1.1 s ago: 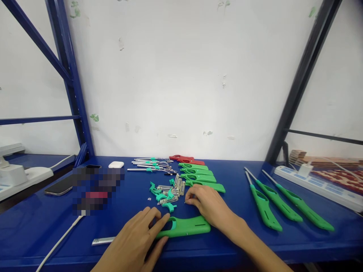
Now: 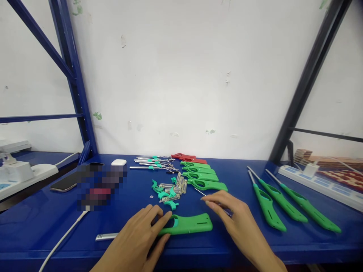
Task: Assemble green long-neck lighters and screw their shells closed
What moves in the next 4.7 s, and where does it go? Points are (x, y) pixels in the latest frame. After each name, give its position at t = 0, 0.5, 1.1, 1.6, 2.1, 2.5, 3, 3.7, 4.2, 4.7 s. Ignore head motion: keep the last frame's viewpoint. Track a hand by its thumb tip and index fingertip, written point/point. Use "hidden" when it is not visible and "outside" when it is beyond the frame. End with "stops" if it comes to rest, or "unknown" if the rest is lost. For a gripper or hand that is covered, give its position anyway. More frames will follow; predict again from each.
tiny dark screw: hidden hidden hidden hidden hidden hidden (207, 207) (198, 206) (202, 207) (203, 211)
right hand: (207, 201)/(201, 203) (206, 209)/(206, 216) (204, 211)/(205, 220) (206, 212)/(213, 234) (208, 213)/(209, 233) (209, 214)/(208, 235) (217, 203)/(212, 210) (201, 202)/(200, 207) (204, 204)/(204, 210) (206, 205)/(201, 207)

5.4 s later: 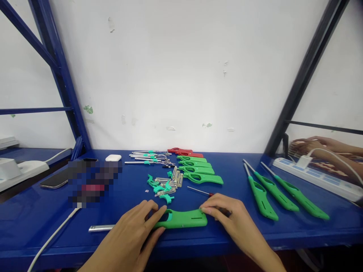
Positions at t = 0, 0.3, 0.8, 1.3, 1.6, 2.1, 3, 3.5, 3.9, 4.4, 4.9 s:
small screwdriver: (206, 193) (206, 193) (206, 193) (210, 195) (215, 191) (213, 196) (209, 194) (207, 195) (209, 196) (210, 195) (209, 198)
right hand: (202, 207)/(200, 214) (202, 210)/(196, 215) (203, 209)/(199, 223) (212, 196)/(214, 195) (219, 190)/(221, 185) (217, 186)/(212, 168) (205, 189)/(204, 172) (211, 189)/(202, 177) (212, 188)/(209, 177) (216, 185)/(206, 175) (213, 189)/(206, 178)

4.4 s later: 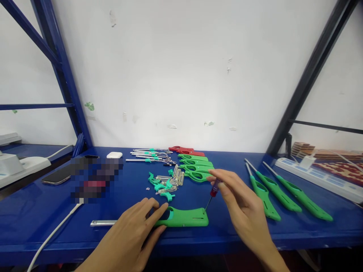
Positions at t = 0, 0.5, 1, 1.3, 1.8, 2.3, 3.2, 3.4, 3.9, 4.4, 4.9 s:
small screwdriver: (213, 193) (212, 196) (211, 196) (210, 196) (211, 194) (212, 197) (208, 192) stops
left hand: (159, 225)/(170, 206) (160, 223)/(170, 205) (160, 224)/(170, 206) (160, 223)/(170, 206) (159, 224)/(170, 205) (159, 224)/(170, 206) (161, 228)/(167, 208) (158, 222)/(167, 224) (148, 214)/(157, 205) (146, 204)/(150, 183) (149, 206)/(156, 190)
right hand: (218, 184)/(209, 174) (215, 188)/(208, 176) (213, 190)/(206, 177) (211, 190)/(205, 177) (215, 188)/(206, 174) (210, 195)/(209, 185) (212, 193)/(213, 191) (213, 197)/(202, 201) (197, 230)/(187, 213) (211, 217)/(211, 207) (214, 204)/(226, 211)

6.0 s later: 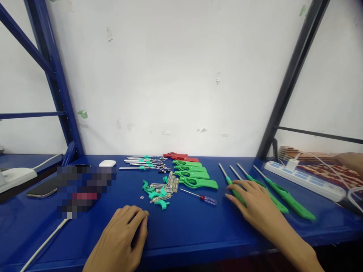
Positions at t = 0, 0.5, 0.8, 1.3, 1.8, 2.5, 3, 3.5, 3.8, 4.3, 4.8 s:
green shell cover half: (199, 183) (197, 182) (198, 184) (189, 215) (183, 224) (204, 189) (206, 189) (209, 190) stops
green shell base half: hidden hidden (199, 187) (190, 219) (183, 228) (186, 224) (186, 224) (187, 224) (186, 221) (187, 221) (187, 226)
metal nozzle tube with wires: (142, 168) (142, 168) (142, 168) (142, 168) (142, 168) (142, 168) (149, 166) (149, 165) (150, 165) (153, 163) (150, 231)
left hand: (144, 219)/(150, 216) (145, 221)/(152, 220) (144, 223)/(152, 221) (144, 223)/(152, 219) (144, 223)/(153, 221) (144, 222)/(155, 212) (143, 177)/(145, 170) (146, 172)/(148, 164) (146, 172)/(148, 164) (137, 163)/(152, 159) (135, 239)/(158, 224)
right hand: (228, 195)/(225, 190) (208, 189)/(205, 181) (209, 191)/(207, 184) (206, 216)/(198, 207) (198, 230)/(194, 213) (211, 196)/(209, 189) (210, 199)/(206, 195) (202, 230)/(199, 226) (202, 227)/(199, 223) (206, 230)/(198, 228) (204, 233)/(201, 235)

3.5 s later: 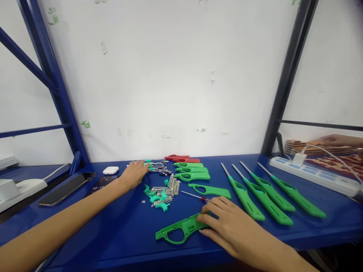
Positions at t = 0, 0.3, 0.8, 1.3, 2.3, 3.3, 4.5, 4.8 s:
metal nozzle tube with wires: (151, 169) (151, 169) (151, 167) (146, 236) (146, 233) (145, 227) (143, 232) (144, 231)
left hand: (148, 176)/(149, 168) (148, 176)/(150, 168) (136, 169)/(151, 164) (136, 244)/(158, 228) (142, 231)/(161, 223) (140, 228)/(158, 219) (148, 231)/(158, 236) (145, 233)/(158, 235)
right hand: (203, 233)/(200, 229) (203, 229)/(200, 226) (206, 233)/(199, 231) (205, 235)/(202, 238) (205, 237)/(206, 240) (204, 236)/(205, 240) (203, 235)/(200, 232) (191, 236)/(191, 232)

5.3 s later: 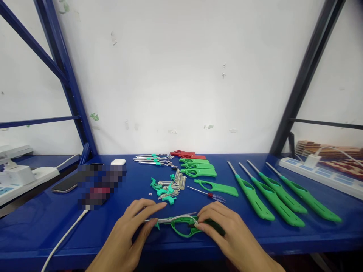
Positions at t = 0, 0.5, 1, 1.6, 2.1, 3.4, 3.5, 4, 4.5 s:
metal nozzle tube with wires: (157, 222) (138, 216) stops
teal plastic trigger: (170, 199) (172, 202) (183, 217) (186, 221) (188, 221) stops
left hand: (155, 216)/(166, 205) (165, 199)/(168, 201) (172, 211)/(179, 218) (175, 215)/(184, 222) (173, 213)/(187, 221) (184, 222)/(189, 218) stops

